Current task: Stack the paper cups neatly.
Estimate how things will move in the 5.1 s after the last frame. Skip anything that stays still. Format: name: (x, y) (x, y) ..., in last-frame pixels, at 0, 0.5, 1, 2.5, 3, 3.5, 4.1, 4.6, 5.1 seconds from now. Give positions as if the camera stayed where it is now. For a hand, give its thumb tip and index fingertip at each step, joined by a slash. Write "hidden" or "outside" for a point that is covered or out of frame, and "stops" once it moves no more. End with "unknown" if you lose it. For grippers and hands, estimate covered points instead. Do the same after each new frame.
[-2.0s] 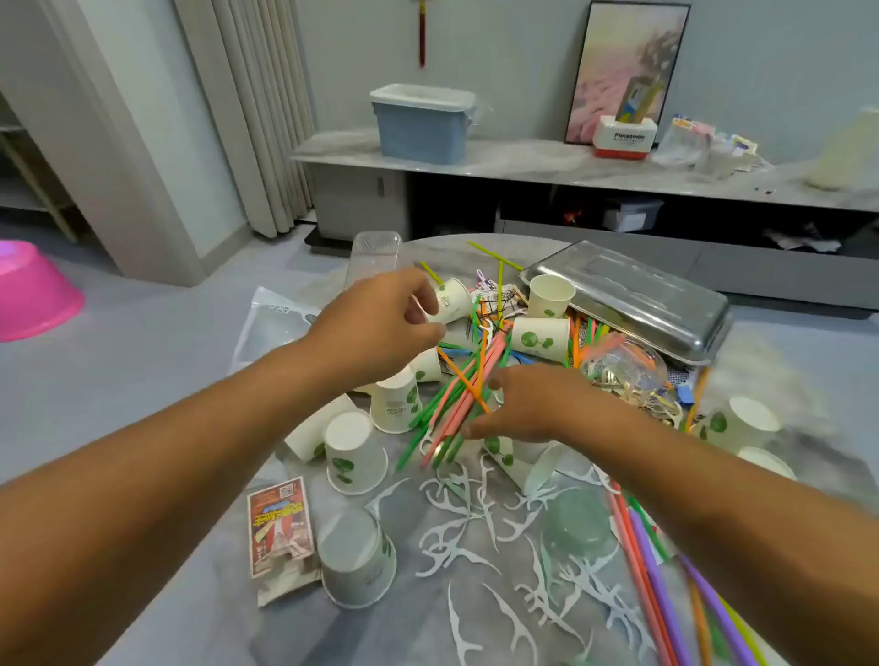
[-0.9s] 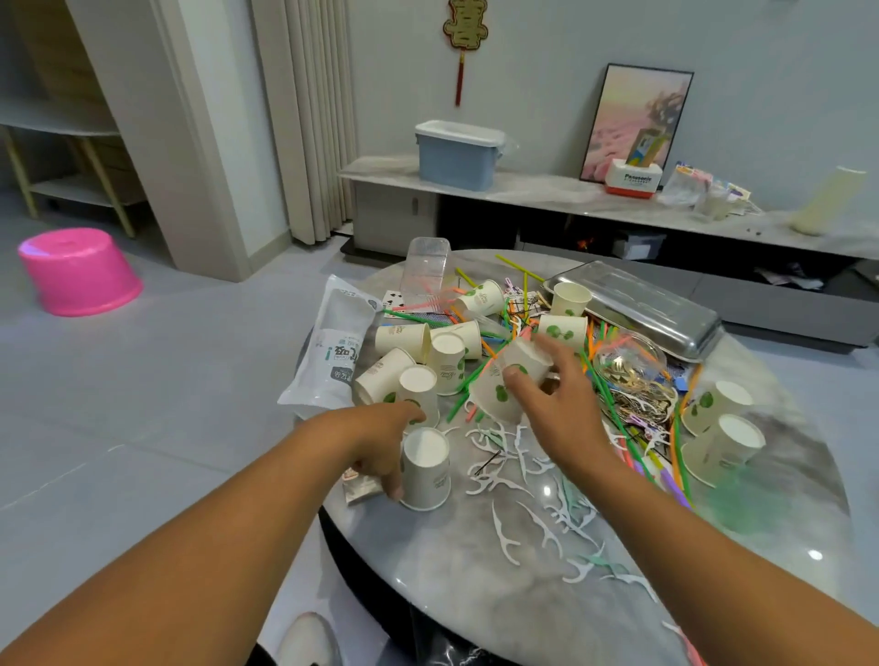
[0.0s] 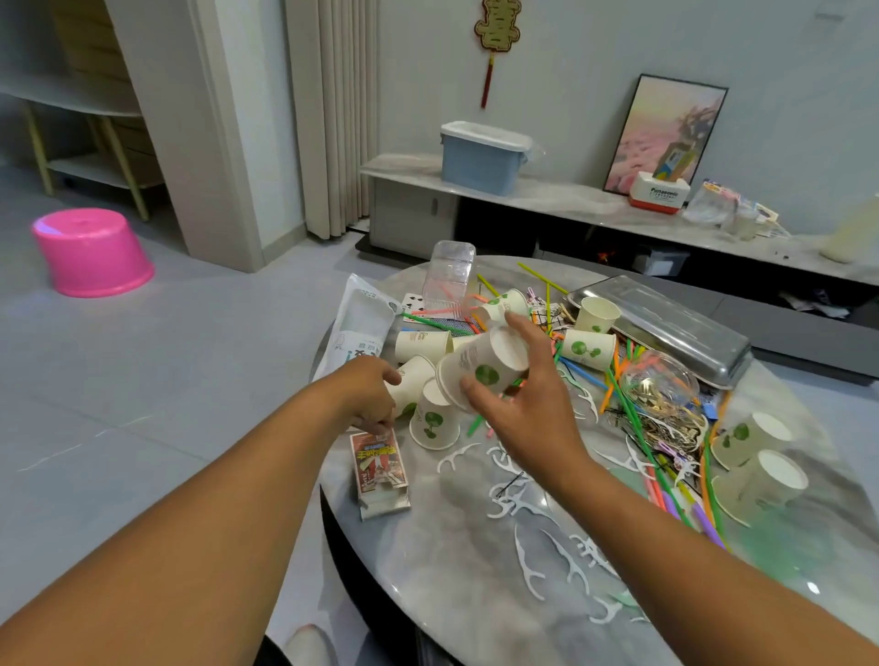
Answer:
white paper cup with green leaves: (483, 367) (440, 412) (515, 361) (446, 396) hidden hidden hidden hidden hidden
white paper cup with green leaves: (409, 383) (411, 381) (437, 386) (468, 331) (452, 353) (451, 369) (446, 386) hidden hidden
white paper cup with green leaves: (464, 343) (464, 343) (464, 343) (496, 352) (489, 334) (481, 311) (455, 337) (457, 371) (457, 371)
white paper cup with green leaves: (423, 346) (423, 346) (423, 346) (423, 346) (423, 346) (423, 346) (423, 342) (442, 340) (465, 324)
left hand: (389, 423)/(401, 380) (401, 398)/(393, 356) (442, 415)/(421, 376) (480, 317)/(467, 278) (471, 343)/(460, 305) (456, 391)/(429, 333) (435, 342)/(435, 315) (437, 358)/(449, 322) (487, 321)/(491, 287)
right hand: (466, 383)/(504, 315) (432, 426)/(440, 367) (501, 360)/(541, 315) (501, 374)/(489, 328) (476, 373)/(465, 325) (474, 305)/(495, 291) (442, 348)/(460, 318) (480, 386)/(480, 332) (585, 352)/(572, 314)

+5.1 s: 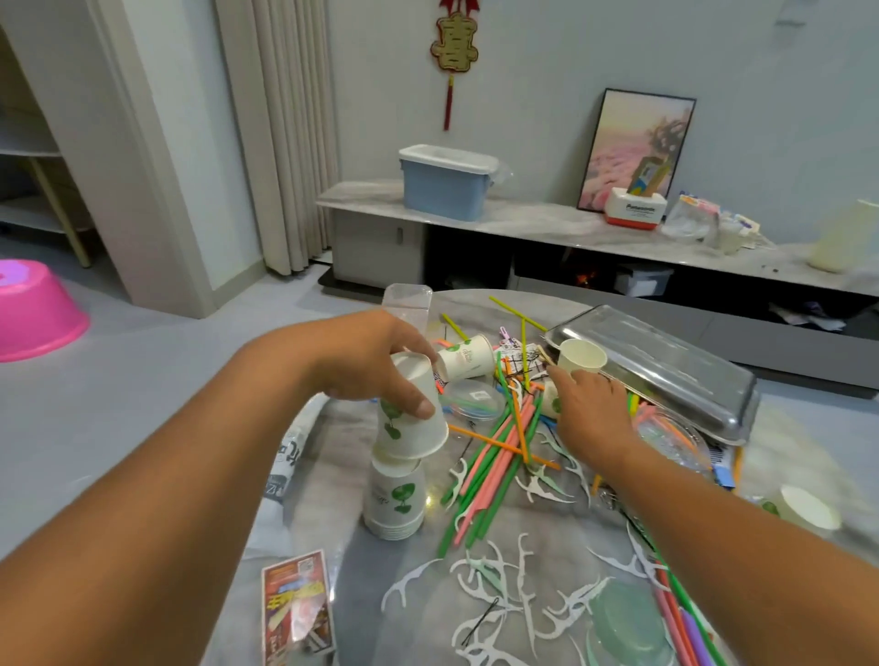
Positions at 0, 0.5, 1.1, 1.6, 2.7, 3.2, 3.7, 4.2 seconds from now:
white paper cup with green leaves: (409, 406) (401, 465) (420, 427) hidden hidden hidden hidden hidden
white paper cup with green leaves: (554, 400) (551, 409) (551, 364) (427, 415) (427, 414) hidden hidden hidden
white paper cup with green leaves: (466, 358) (466, 358) (466, 358) (466, 358) (518, 331) (429, 402) (428, 412) hidden
white paper cup with green leaves: (580, 360) (580, 360) (580, 360) (580, 360) (580, 360) (580, 360) (573, 361) (442, 353)
left hand: (431, 410)/(440, 356) (414, 490)/(433, 418) (444, 458)/(425, 408) (454, 454)/(393, 364) (467, 442)/(432, 388) (465, 447)/(403, 348) (467, 441)/(426, 376) (472, 385)/(425, 313)
right hand: (569, 412)/(551, 366) (561, 430)/(547, 370) (533, 358)/(569, 318) (413, 411)/(413, 378) (503, 332)/(546, 295) (420, 410)/(421, 372) (582, 368)/(579, 357) (462, 379)/(449, 357)

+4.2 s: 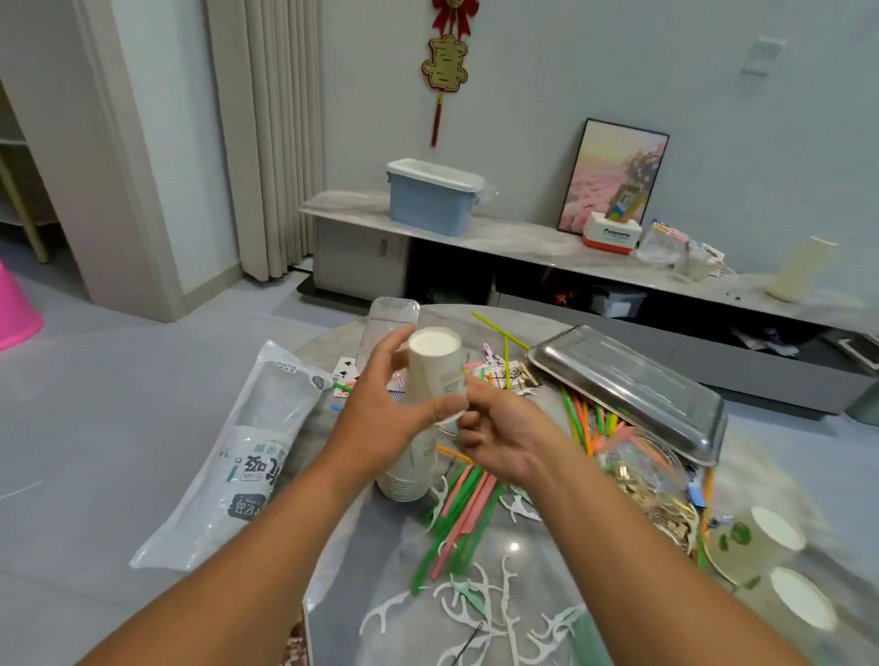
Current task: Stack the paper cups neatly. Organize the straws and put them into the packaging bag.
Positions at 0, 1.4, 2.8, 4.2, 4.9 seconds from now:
white paper cup with green leaves: (753, 544) (663, 414) (837, 436) hidden hidden
white paper cup with green leaves: (788, 607) (788, 607) (788, 607) (825, 523) (823, 524)
translucent green plastic container: hidden outside outside outside (617, 497)
left hand: (466, 405)/(417, 330) (783, 521)/(714, 429) outside/(871, 449) (835, 626)/(831, 572) (665, 549)/(624, 461)
right hand: (451, 397)/(439, 375) (771, 507)/(750, 448) outside (792, 551)/(831, 528) (775, 623)/(795, 636)

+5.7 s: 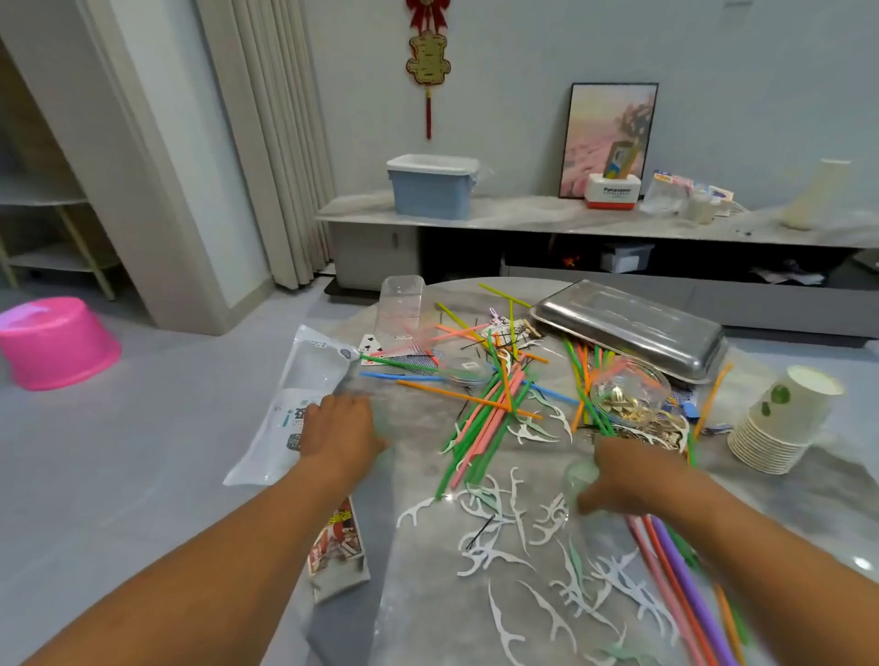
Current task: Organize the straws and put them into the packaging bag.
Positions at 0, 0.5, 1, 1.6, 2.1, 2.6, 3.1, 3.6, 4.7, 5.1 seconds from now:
translucent green plastic container: (387, 431) (373, 429) (359, 427) stops
round green plastic lid: (584, 483) (394, 446) stops
bunch of multicolored straws: (687, 584) (687, 584) (687, 584) (740, 628) (714, 563) (621, 480) (591, 454) (513, 385) (481, 411) (509, 430)
bunch of pink and green straws: (483, 426) (483, 426) (483, 426) (483, 426) (483, 426) (483, 426) (483, 426) hidden (505, 399) hidden
left hand: (388, 432)/(368, 407) (350, 410)/(360, 353) (482, 441)/(501, 414) (589, 511)/(587, 475) (606, 489)/(590, 468) (665, 429)/(674, 461) (637, 494)/(601, 440) (527, 366)/(541, 380) (495, 443)/(467, 423) (516, 452)/(495, 444)
right hand: (573, 503)/(599, 477) (387, 462)/(412, 434) (613, 524)/(650, 508) (680, 589)/(696, 492) (677, 498)/(689, 473) (608, 418)/(596, 426) (571, 475)/(560, 446) (592, 470)/(595, 449) (603, 455)/(616, 462) (544, 442)/(543, 452)

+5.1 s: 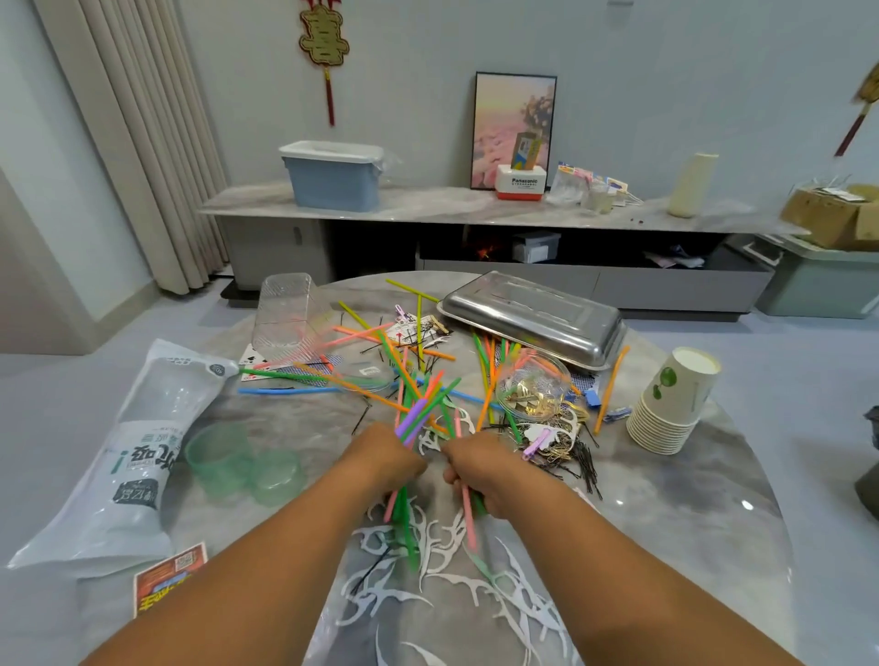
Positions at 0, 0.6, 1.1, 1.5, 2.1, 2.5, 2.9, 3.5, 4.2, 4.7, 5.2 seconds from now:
bunch of multicolored straws: (408, 442) (414, 457) (446, 415) (482, 392) (463, 437) (526, 386) (530, 382) (537, 377) (499, 392) (495, 381) (469, 384)
pair of orange straws: hidden hidden (405, 265) (411, 263) (348, 499) (366, 538) (375, 503) (389, 530) (431, 412) hidden hidden
green straw: hidden hidden hidden (398, 459) (398, 459) (398, 459) (398, 459) (398, 459) (398, 459) (408, 429) (448, 358)
left hand: (417, 465)/(394, 459) (442, 442)/(434, 464) (449, 463)/(464, 466) (472, 488)/(497, 438) (466, 524)/(478, 470) (438, 491)/(442, 452) (336, 510)/(338, 466) (381, 519)/(377, 512) (434, 413)/(436, 410) (388, 394)/(391, 399) (429, 405)/(433, 410)
right hand: (446, 451)/(445, 462) (418, 411)/(426, 450) (416, 419)/(424, 423) (444, 404)/(457, 404) (428, 441)/(429, 422) (490, 368)/(500, 375) (499, 365)/(508, 370) (507, 357)/(516, 361) (465, 362)/(476, 366) (470, 381)/(476, 377) (439, 383)/(448, 387)

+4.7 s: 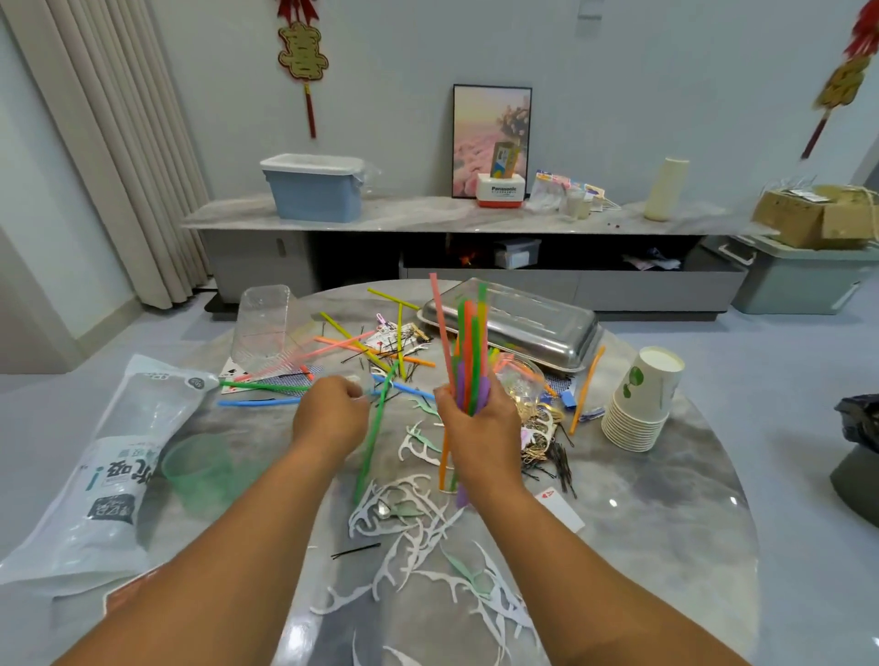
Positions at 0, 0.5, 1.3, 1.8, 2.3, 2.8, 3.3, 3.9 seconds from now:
clear glass bowl: (526, 391) (526, 391) (526, 391) (506, 375) (310, 492) (294, 448) stops
bunch of multicolored straws: (466, 384) (443, 388) (355, 387) (307, 370) (257, 366) (370, 395) (403, 420) (403, 419)
bunch of orange, green and pink straws: hidden hidden (464, 371) (464, 371) (464, 371) (462, 369) (463, 379) (451, 385)
green straw: (374, 433) (410, 363) hidden hidden hidden hidden hidden hidden
left hand: (364, 401)/(368, 406) (405, 410)/(408, 415) (373, 348)/(374, 361) (334, 328)/(322, 332) (281, 315)/(271, 322) (387, 348)/(382, 357) (415, 378)/(411, 385) (413, 382)/(417, 394)
right hand: (441, 385)/(447, 382) (413, 388)/(422, 392) (368, 404)/(372, 410) (475, 377)/(517, 351) (295, 495)/(309, 418) (455, 355)/(501, 363) (462, 373)/(492, 347) (438, 399)/(445, 405)

